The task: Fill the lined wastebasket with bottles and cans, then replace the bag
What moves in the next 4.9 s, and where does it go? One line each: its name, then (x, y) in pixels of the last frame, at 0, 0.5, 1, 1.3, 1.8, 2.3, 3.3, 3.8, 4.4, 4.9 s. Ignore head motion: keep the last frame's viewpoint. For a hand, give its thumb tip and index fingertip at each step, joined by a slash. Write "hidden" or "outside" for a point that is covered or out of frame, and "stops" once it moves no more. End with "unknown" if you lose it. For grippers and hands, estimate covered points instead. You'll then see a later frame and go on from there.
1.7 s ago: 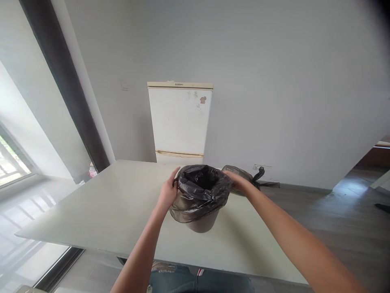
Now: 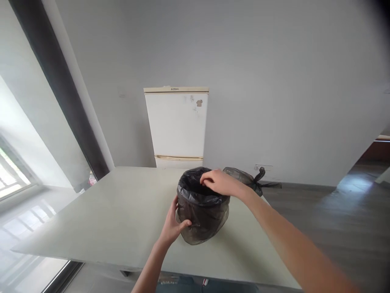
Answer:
black bin liner: (203, 203) (195, 203) (187, 201) hidden (196, 194) (192, 189) (187, 182) stops
small round wastebasket: (202, 205) (196, 202) (191, 201) (193, 199) (197, 196) (194, 192) (189, 184) stops
black plastic trash bag: (243, 178) (243, 178) (243, 178) (243, 178) (243, 178) (243, 178) (235, 185) (229, 207) (230, 207) (234, 221)
left hand: (190, 217)/(178, 192) (190, 217)/(176, 192) (188, 216)/(173, 191) (188, 228)/(170, 197) (190, 219)/(187, 199) unknown
right hand: (207, 183)/(204, 185) (181, 185)/(182, 181) (186, 185)/(183, 181) (207, 178)/(201, 173) (204, 218)/(211, 200) (217, 204)/(217, 201) (254, 190)/(252, 191) (227, 241)/(224, 242) (231, 224)/(226, 222) (256, 214)/(250, 218)

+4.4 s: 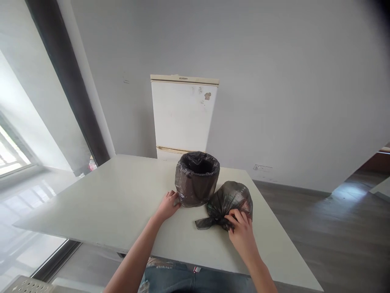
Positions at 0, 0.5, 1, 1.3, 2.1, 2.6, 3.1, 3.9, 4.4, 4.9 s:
black plastic trash bag: (230, 205) (235, 219) (210, 233) (208, 232) (210, 227) (210, 225) (206, 227) (198, 228) (195, 228) (191, 221)
left hand: (178, 203)/(179, 201) (164, 189)/(167, 188) (217, 212)/(216, 201) (206, 207)/(210, 205) (199, 199)/(203, 201) (207, 209)/(210, 209) (194, 203)/(198, 206) (197, 199)/(195, 200) (188, 200)/(192, 199) (169, 191)/(171, 194)
right hand: (230, 221)/(225, 219) (259, 214)/(252, 217) (221, 188)/(215, 189) (215, 186)/(210, 187) (212, 190)/(209, 191) (206, 186)/(209, 194) (214, 187)/(211, 193) (212, 207)/(214, 204) (219, 200)/(219, 207) (216, 200)/(215, 203)

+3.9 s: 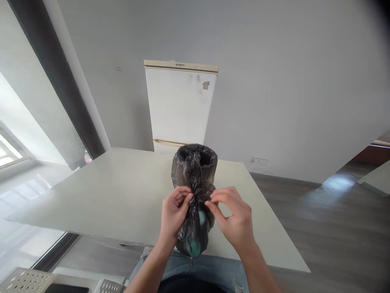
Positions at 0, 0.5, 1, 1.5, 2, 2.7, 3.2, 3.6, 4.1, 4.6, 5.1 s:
black plastic trash bag: (195, 221) (192, 221) (188, 214) (200, 215) (214, 216) (239, 202) (239, 207) (240, 210) (235, 218) (231, 222) (227, 227)
orange soda can: hidden hidden hidden hidden hidden hidden hidden hidden (221, 202) (218, 200) (215, 207)
left hand: (194, 193)/(192, 193) (186, 193)/(189, 193) (166, 185)/(168, 187) (168, 189)/(168, 191) (150, 184)/(153, 188) (195, 208)/(199, 205) (227, 231)/(232, 221) (222, 221)/(225, 217) (217, 211)/(222, 217) (219, 201)/(220, 199) (210, 216)/(217, 198)
right hand: (209, 200)/(212, 197) (217, 193)/(217, 200) (214, 193)/(213, 196) (248, 183)/(247, 182) (262, 171)/(262, 173) (263, 160)/(260, 165) (268, 168)/(266, 177) (272, 181)/(261, 186) (258, 180)/(252, 187) (254, 184)/(247, 190) (246, 191)/(238, 197)

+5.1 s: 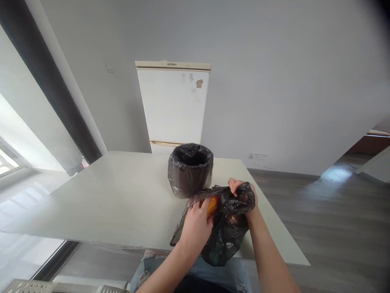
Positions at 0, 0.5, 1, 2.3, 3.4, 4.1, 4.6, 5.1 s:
black plastic trash bag: (224, 226) (216, 226) hidden (223, 218) (223, 217) (223, 224) (225, 234) (222, 232)
orange soda can: (211, 207) (155, 189) (134, 178) (140, 177) stops
clear bottle with teal cap: hidden (209, 219) (209, 219) (209, 219) hidden (207, 202) (200, 213) (159, 201)
left hand: (207, 216)/(214, 197) (155, 193)/(153, 181) (138, 179)/(138, 172) (216, 214)/(223, 206) (201, 208)/(204, 201) (195, 208)/(196, 198) (180, 211)/(182, 199) unknown

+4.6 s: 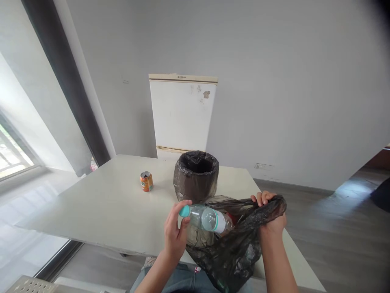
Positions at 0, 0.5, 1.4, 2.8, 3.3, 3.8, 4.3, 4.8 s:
black plastic trash bag: (232, 244) (228, 242) (226, 243) (226, 243) (233, 244) (237, 245) (240, 252) (231, 249)
clear bottle with teal cap: (207, 219) (155, 200) (120, 188) (129, 172) stops
orange soda can: (233, 219) (233, 219) (233, 219) (233, 219) (226, 224) (229, 223) (231, 225) (144, 196)
right hand: (270, 198)/(268, 202) (271, 201)/(270, 205) (272, 203)/(270, 206) (273, 205)/(271, 207) (271, 205)/(270, 208) (272, 206)/(269, 209) (276, 207)/(274, 211) (277, 208)/(274, 212)

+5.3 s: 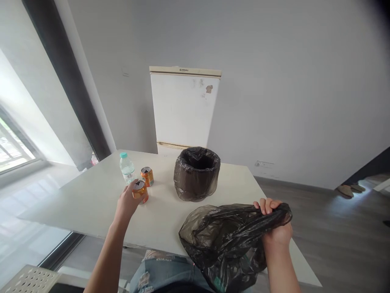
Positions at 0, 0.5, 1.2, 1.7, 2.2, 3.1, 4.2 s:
black plastic trash bag: (229, 244) (230, 244) (235, 243) (238, 239) (248, 231) (233, 240) (240, 245)
clear bottle with teal cap: hidden hidden hidden hidden (231, 232) (124, 195) (106, 191)
right hand: (276, 206)/(273, 210) (277, 204)/(274, 209) (272, 197)/(270, 206) (275, 191)/(273, 200) (300, 205)/(297, 210) (287, 208)/(281, 209) (283, 209)/(276, 210)

